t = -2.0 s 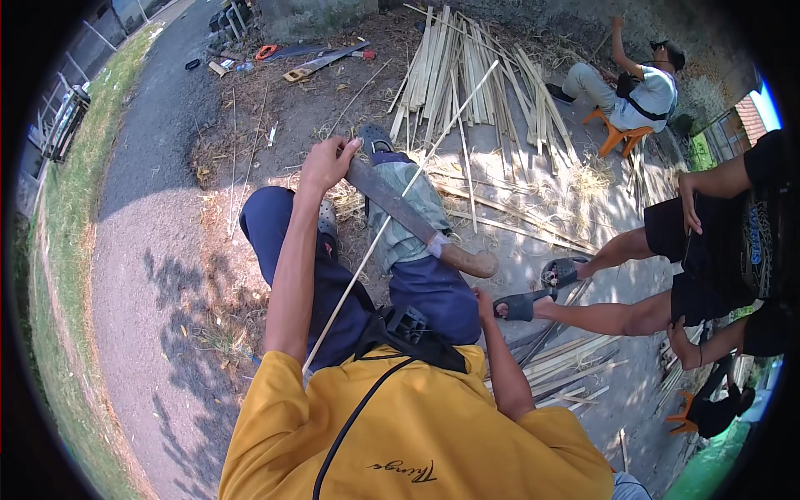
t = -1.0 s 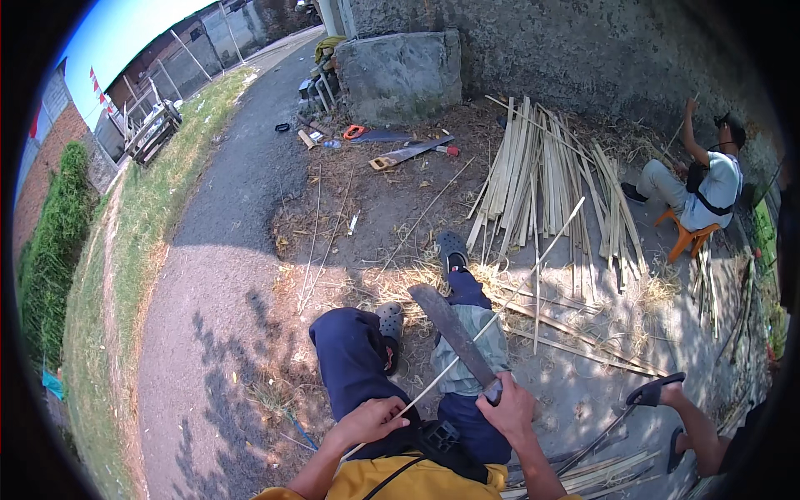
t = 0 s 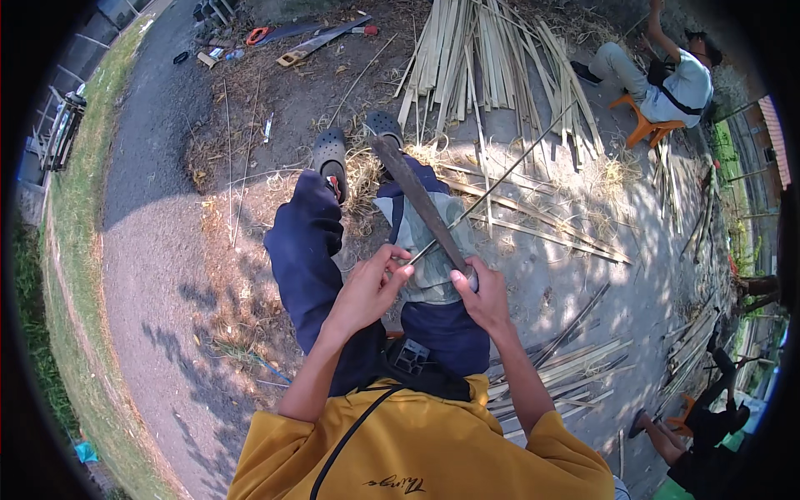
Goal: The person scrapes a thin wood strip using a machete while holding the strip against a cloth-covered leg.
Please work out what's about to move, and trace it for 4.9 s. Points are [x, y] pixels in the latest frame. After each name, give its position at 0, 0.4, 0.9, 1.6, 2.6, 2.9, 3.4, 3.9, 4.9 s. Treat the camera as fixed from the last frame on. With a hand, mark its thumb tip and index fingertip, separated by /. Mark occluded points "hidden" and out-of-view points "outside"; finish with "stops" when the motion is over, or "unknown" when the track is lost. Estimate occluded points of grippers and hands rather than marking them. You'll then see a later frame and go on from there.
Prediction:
machete: [428, 212] [423, 210] [387, 233] [375, 240] [380, 230] [376, 233] [371, 241] [369, 241] [367, 263]
thin wood strip: [481, 197] [471, 199] [496, 186] [498, 180] [482, 195] [489, 172] [483, 177] [476, 188] [493, 181]
left hand: [407, 266]/[404, 257] [378, 291]/[373, 288] [402, 279]/[399, 278] [408, 270]/[406, 289] [386, 290]/[385, 301] [402, 281]/[403, 295] [400, 286]/[402, 302] [389, 296]/[390, 310] [400, 289]/[400, 301]
right hand: [449, 271]/[462, 263] [448, 276]/[460, 268] [430, 285]/[448, 271] [423, 284]/[445, 271] [423, 280]/[445, 269] [419, 280]/[441, 269] [419, 280]/[440, 270] [416, 283]/[437, 271] [414, 294]/[441, 279]

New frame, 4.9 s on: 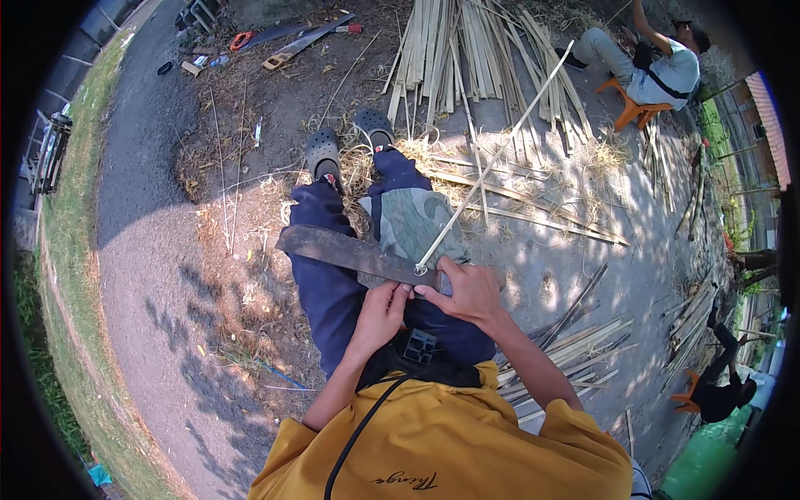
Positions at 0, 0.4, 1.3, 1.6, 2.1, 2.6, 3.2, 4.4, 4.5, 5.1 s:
machete: [370, 259] [372, 249] [377, 230] [384, 221] [373, 241] [378, 238] [377, 233] [378, 228] [383, 225] [407, 197]
thin wood strip: [489, 170] [474, 175] [468, 192] [462, 208] [484, 193] [482, 180] [473, 185] [464, 198] [470, 197] [450, 125]
left hand: [405, 282]/[405, 294] [402, 293]/[403, 308] [392, 306]/[391, 320] [384, 323]/[384, 332] [408, 282]/[412, 284] [416, 274]/[421, 285] [405, 290]/[412, 302] [391, 308]/[396, 314] [393, 304]/[397, 309] [396, 229]/[378, 220]

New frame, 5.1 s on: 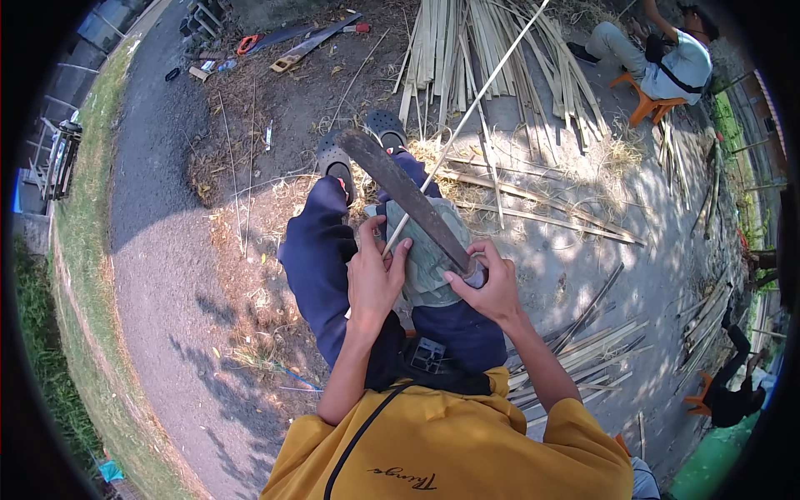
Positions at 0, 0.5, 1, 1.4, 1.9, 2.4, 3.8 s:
machete: [416, 204] [405, 216] [398, 216] [410, 215] [392, 225] [391, 235] [515, 226]
thin wood strip: [458, 129] [438, 114] [427, 133] [502, 141] [479, 174] [479, 154] [412, 127]
left hand: [405, 237]/[386, 229] [388, 205]/[377, 202] [384, 205]/[373, 194] [411, 248]/[408, 250] [416, 287]/[406, 285] [424, 277]/[426, 293] [402, 268]/[379, 272]
right hand: [445, 275]/[467, 251] [446, 280]/[471, 254] [442, 280]/[469, 253] [456, 278]/[482, 253] [437, 274]/[463, 250] [442, 284]/[465, 255] [505, 259]/[526, 248]

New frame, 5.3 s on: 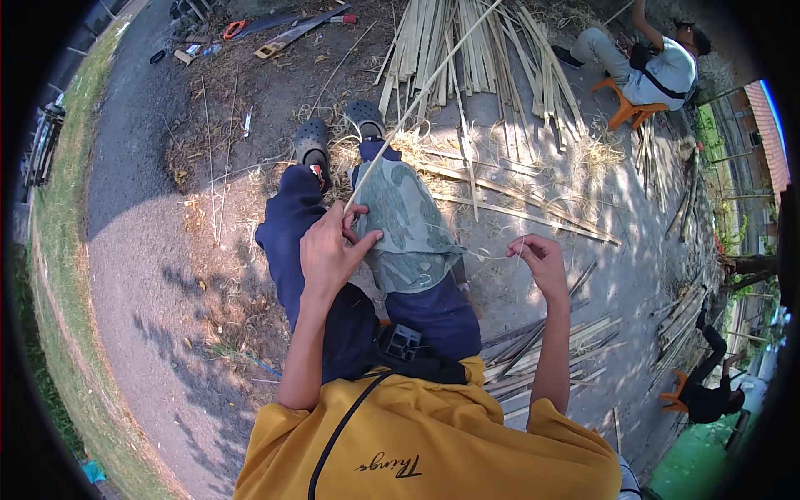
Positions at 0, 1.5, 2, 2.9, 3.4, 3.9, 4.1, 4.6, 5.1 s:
thin wood strip: [412, 106] [284, 83] [211, 109] [270, 81] [388, 66] [357, 77] [364, 72] [375, 75] [373, 88]
green camouflage cloth: [406, 226] [414, 146] [391, 167] [425, 192] [428, 190] [421, 213] [408, 210] [408, 204] [393, 204]
left hand: [377, 231]/[359, 213] [310, 202]/[314, 206] [276, 208]/[280, 212] [316, 200]/[311, 198] [393, 201]/[370, 188] [375, 222]/[359, 222] [366, 215]/[355, 213] stops
right hand: [514, 242]/[509, 241] [457, 90]/[470, 73] [409, 129]/[399, 112] [492, 203]/[482, 185] [469, 190]/[492, 170] [470, 208]/[474, 187] [441, 222]/[447, 203] [458, 198]/[463, 172] [403, 182]/[416, 147]

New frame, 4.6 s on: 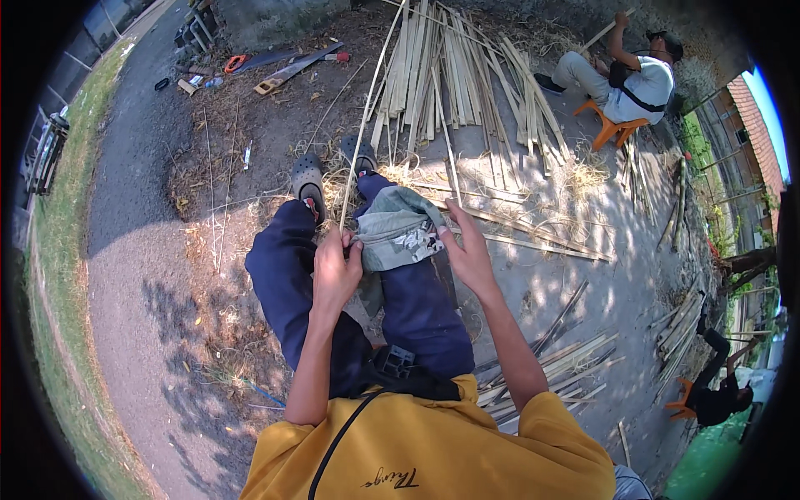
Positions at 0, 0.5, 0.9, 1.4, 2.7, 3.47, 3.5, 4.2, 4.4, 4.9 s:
machete: [445, 275] [445, 275] [445, 275] [445, 275] [447, 279] [443, 261] [440, 261] [323, 208] [328, 225] [319, 218]
thin wood strip: [366, 112] [364, 125] [248, 153] [241, 142] [418, 152] [424, 155] [426, 155] [436, 164] [440, 160] [436, 168]
left hand: [357, 240]/[345, 239] [357, 240]/[348, 235] [276, 233]/[276, 244] [242, 243]/[258, 268] [356, 282]/[359, 307] [371, 287]/[384, 308] [371, 287]/[384, 309] [383, 281]/[395, 301] [388, 270]/[392, 292] [379, 284]/[380, 301]
right hand: [445, 224]/[449, 200] [393, 210]/[404, 178] [469, 207]/[473, 182] [479, 293]/[483, 288] [451, 321]/[466, 312] [485, 302]/[486, 297] [488, 303]/[488, 295] [471, 276]/[481, 271] [427, 281]/[444, 266] [403, 287]/[423, 269]

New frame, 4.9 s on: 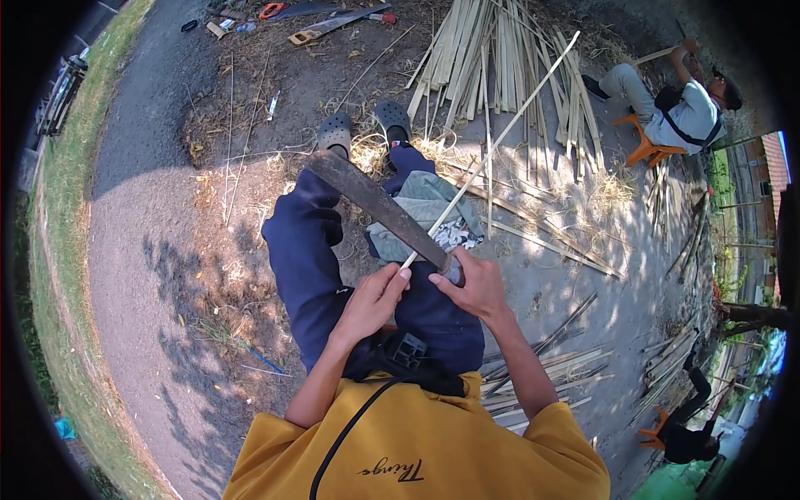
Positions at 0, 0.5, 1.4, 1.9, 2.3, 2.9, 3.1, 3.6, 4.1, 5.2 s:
machete: [388, 212] [377, 223] [386, 210] [381, 219] [388, 212] [395, 205] [374, 222] [381, 216] [388, 210] [377, 222]
thin wood strip: [488, 156] [493, 148] [484, 159] [479, 163] [482, 171] [481, 176] [482, 167] [480, 167] [479, 180] [501, 153]
left hand: [407, 268]/[402, 285] [419, 261]/[414, 273] [408, 276]/[405, 292] [401, 288]/[398, 304] [403, 290]/[399, 305] [400, 302]/[397, 320] [407, 287]/[404, 309] [406, 292]/[404, 309] [391, 305]/[379, 306] [415, 262]/[408, 267]

